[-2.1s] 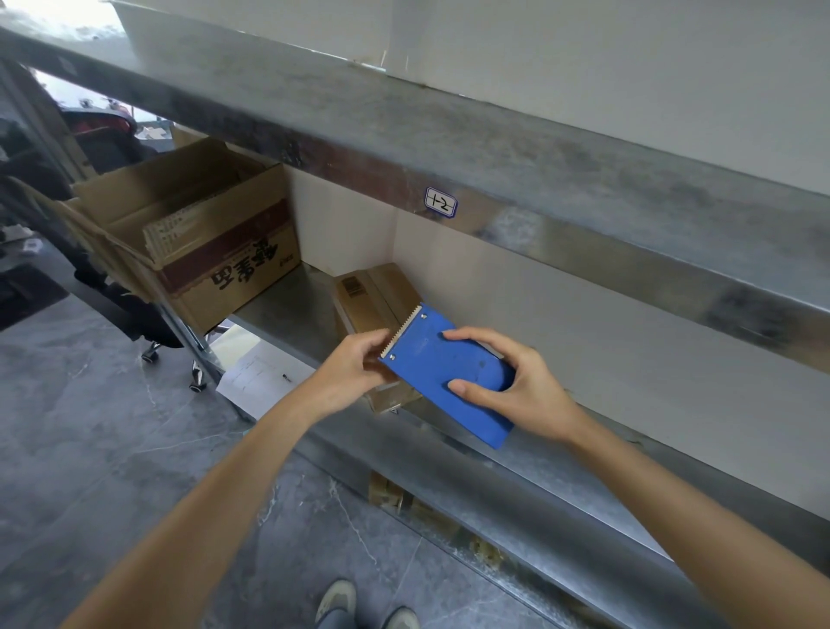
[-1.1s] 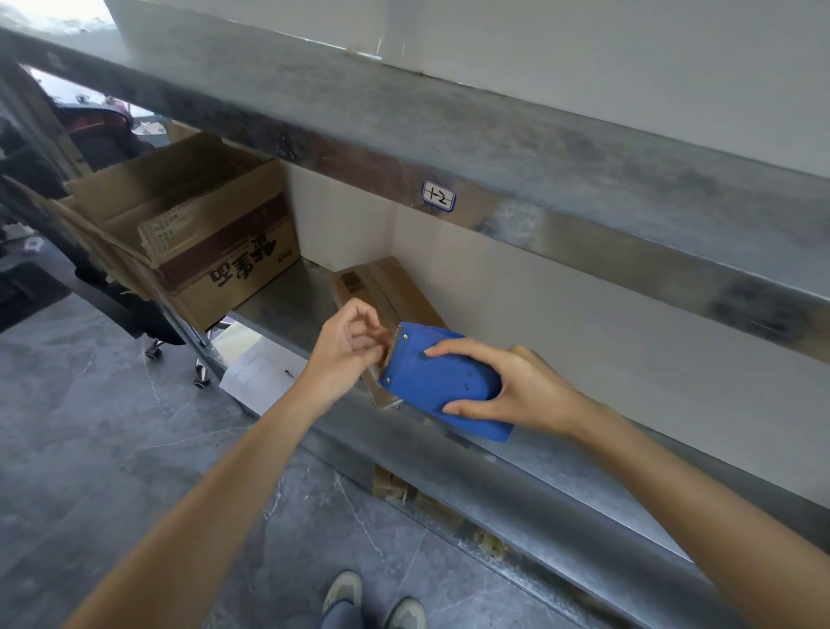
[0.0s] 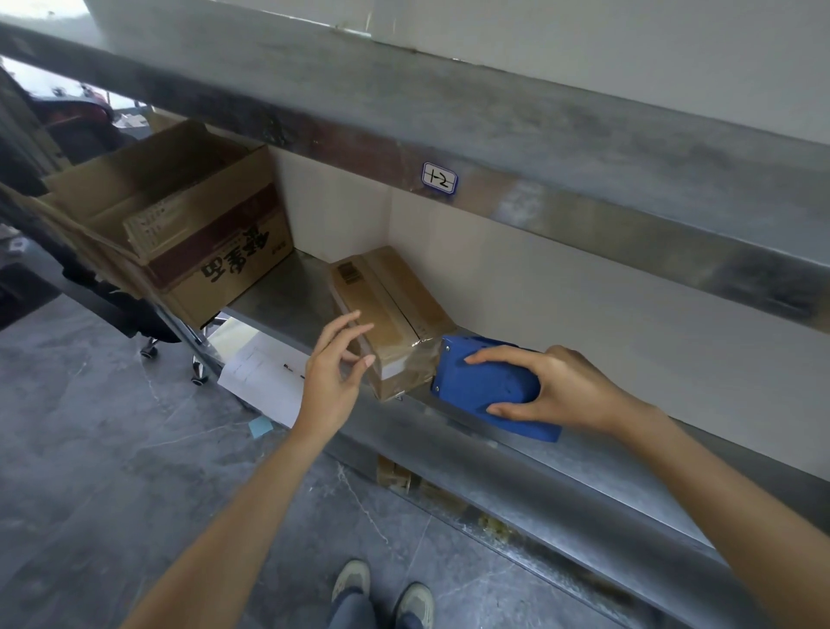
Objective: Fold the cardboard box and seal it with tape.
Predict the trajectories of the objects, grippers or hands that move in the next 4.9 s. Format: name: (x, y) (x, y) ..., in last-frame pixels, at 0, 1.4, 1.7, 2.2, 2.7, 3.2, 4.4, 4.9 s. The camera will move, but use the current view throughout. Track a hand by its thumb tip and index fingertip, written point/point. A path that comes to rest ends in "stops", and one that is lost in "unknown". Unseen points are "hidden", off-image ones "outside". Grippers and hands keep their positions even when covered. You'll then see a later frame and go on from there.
blue tape dispenser: (498, 386) (483, 376) (480, 372) (438, 352) (496, 348) (472, 345) (474, 353) (470, 353)
small cardboard box: (390, 320) (375, 314) (372, 320) (354, 308) (362, 306) (360, 308) stops
left hand: (371, 357)/(373, 329) (390, 380)/(381, 333) (403, 372)/(381, 328) (363, 364)/(347, 327) (363, 365)/(348, 323) (362, 368)/(349, 319) (365, 367)/(350, 316) (364, 358)/(354, 314)
right hand: (487, 407)/(468, 355) (479, 393)/(459, 347) (470, 398)/(452, 344) (441, 377)/(416, 336) (498, 370)/(469, 333) (462, 357)/(442, 321) (459, 369)/(471, 325) (464, 350)/(481, 300)

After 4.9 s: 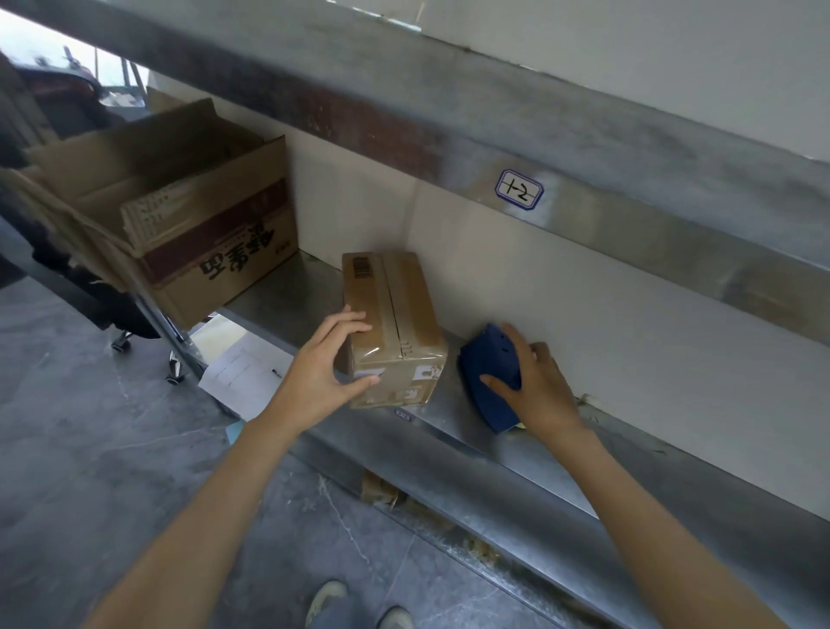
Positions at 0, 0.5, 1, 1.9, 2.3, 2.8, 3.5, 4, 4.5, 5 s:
blue tape dispenser: (495, 377) (515, 377) stops
small cardboard box: (393, 329) (391, 328) (393, 328) (392, 330) (394, 331) (394, 329) (393, 327) (395, 328) (388, 334) (362, 326)
left hand: (381, 376)/(373, 328) (380, 370)/(369, 329) (386, 366)/(370, 329) (348, 354)/(366, 329) (344, 359)/(365, 331) (367, 356)/(367, 330) (389, 367)/(365, 326) (372, 374)/(364, 328) (354, 369)/(350, 326) (368, 384)/(327, 325)
right hand: (484, 373)/(505, 320) (411, 368)/(418, 314) (399, 365)/(416, 323) (443, 347)/(421, 323) (452, 356)/(422, 324) (419, 340)/(420, 327) (402, 365)/(420, 330) (419, 370)/(419, 328) (427, 393)/(413, 337) (358, 375)/(356, 340)

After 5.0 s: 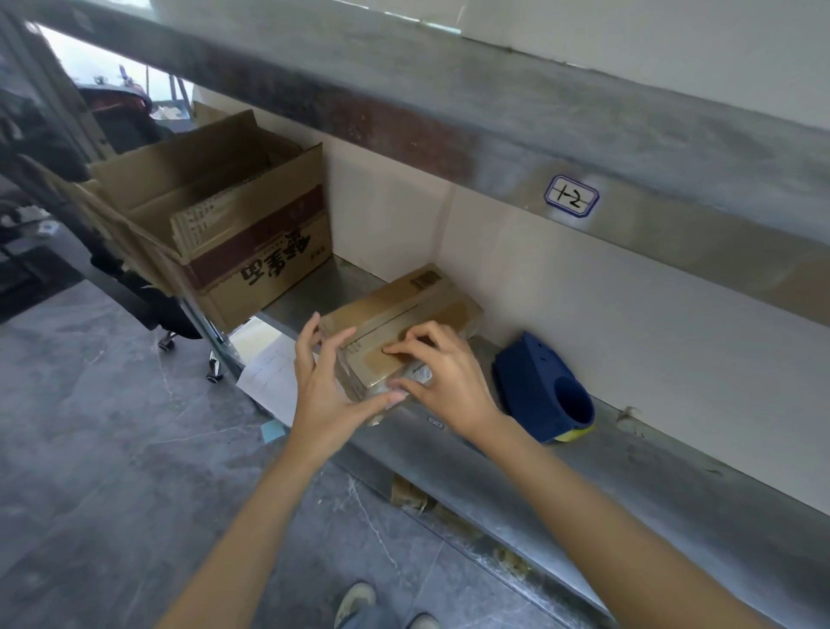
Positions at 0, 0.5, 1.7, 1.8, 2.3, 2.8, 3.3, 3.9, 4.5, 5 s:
blue tape dispenser: (541, 389) (541, 389) (541, 389) (533, 393) (541, 387) (551, 379) (552, 370) (510, 421) (517, 416) (571, 425)
small cardboard box: (398, 335) (408, 331) (422, 334) stops
left hand: (403, 393)/(362, 332) (361, 358)/(356, 312) (406, 369)/(383, 325) (398, 364)/(374, 325) (378, 381)/(362, 328) (373, 373)/(359, 328) (418, 353)/(415, 315) (422, 383)/(454, 377) (416, 367)/(446, 358) (396, 379)/(418, 360)
right hand: (392, 382)/(391, 347) (469, 365)/(466, 319) (483, 363)/(490, 328) (514, 371)/(526, 335) (523, 403)/(534, 348) (537, 391)/(532, 327) (528, 377)/(522, 324) (499, 438)/(472, 388) (504, 425)/(478, 374) (557, 431)/(530, 379)

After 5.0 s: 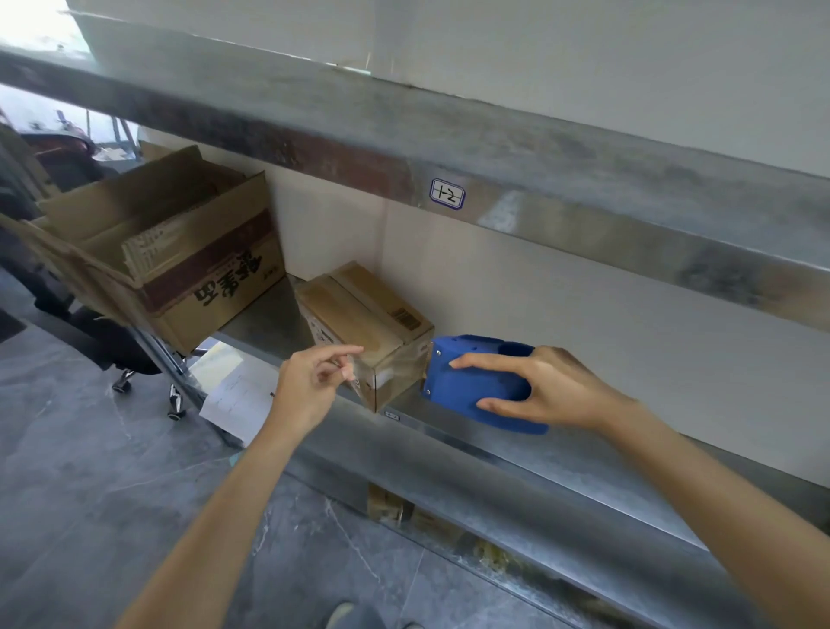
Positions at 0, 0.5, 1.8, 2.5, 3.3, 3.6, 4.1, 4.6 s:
blue tape dispenser: (486, 383) (471, 384) (476, 372) (474, 371) (471, 374) (471, 372) (471, 363) (410, 379)
small cardboard box: (364, 333) (364, 333) (364, 333) (364, 333) (361, 323) (362, 323) (360, 320) (352, 321)
left hand: (345, 371)/(362, 351) (358, 373)/(357, 339) (360, 373)/(361, 343) (364, 365)/(358, 353) (358, 364)/(355, 344) (358, 361)/(356, 340) (396, 377)/(367, 338) (347, 380)/(343, 326)
right hand: (480, 392)/(453, 351) (467, 396)/(441, 352) (473, 384)/(448, 348) (469, 388)/(445, 348) (465, 385)/(445, 348) (467, 382)/(445, 345) (463, 373)/(439, 342) (401, 401)/(372, 362)

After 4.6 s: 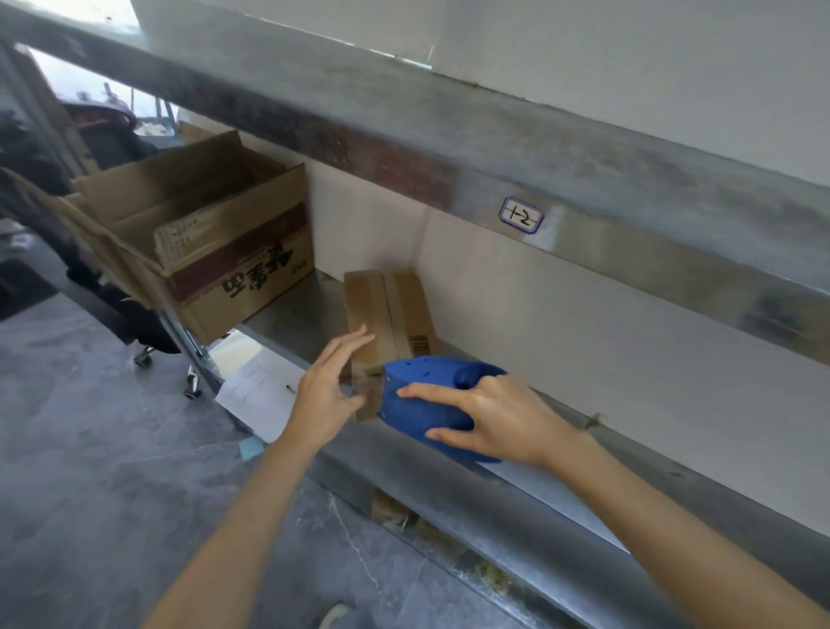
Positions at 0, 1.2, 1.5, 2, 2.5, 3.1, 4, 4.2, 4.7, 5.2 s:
blue tape dispenser: (445, 407) (539, 380) (510, 373) (497, 362) (514, 393) stops
left hand: (372, 394)/(373, 337) (383, 394)/(373, 340) (384, 395)/(372, 341) (384, 393)/(374, 339) (384, 394)/(374, 339) (385, 391)/(371, 335) (388, 381)/(370, 342) (382, 374)/(372, 343) (356, 364)/(369, 341) (353, 370)/(371, 341)
right hand: (432, 429)/(404, 383) (516, 386)/(500, 345) (478, 382)/(463, 340) (469, 373)/(464, 326) (495, 400)/(506, 357) (488, 380)/(491, 330) (400, 377)/(417, 347) (402, 371)/(417, 346) (426, 351)/(417, 345) (440, 361)/(419, 342)

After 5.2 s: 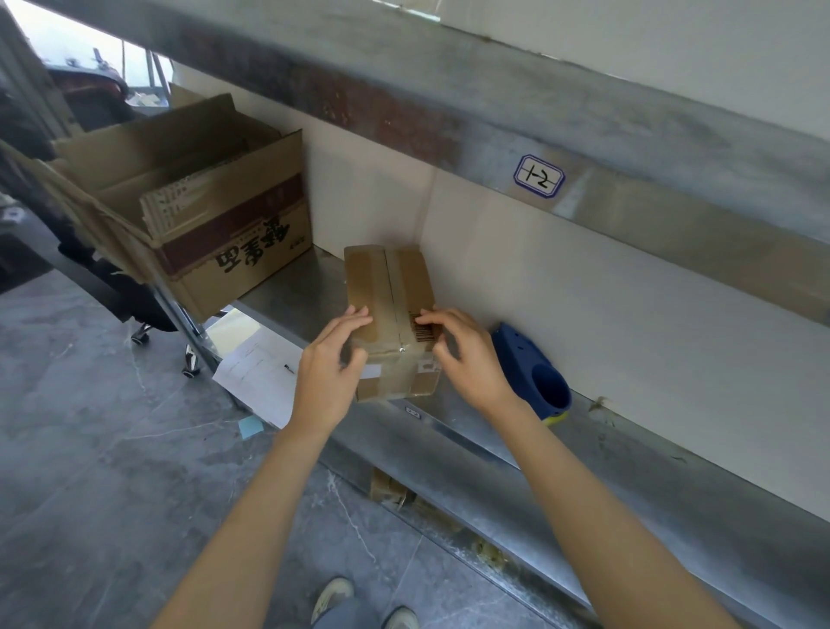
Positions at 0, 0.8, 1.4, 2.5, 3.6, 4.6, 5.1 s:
left hand: (352, 348)/(370, 318) (350, 342)/(367, 321) (377, 339)/(369, 322) (369, 366)/(370, 322) (363, 339)/(350, 280) (378, 301)/(365, 255) (380, 304)/(371, 256)
right hand: (442, 341)/(421, 320) (444, 331)/(423, 313) (416, 332)/(422, 303) (424, 359)/(420, 312) (430, 359)/(435, 311) (425, 307)/(452, 288) (423, 310)/(457, 285)

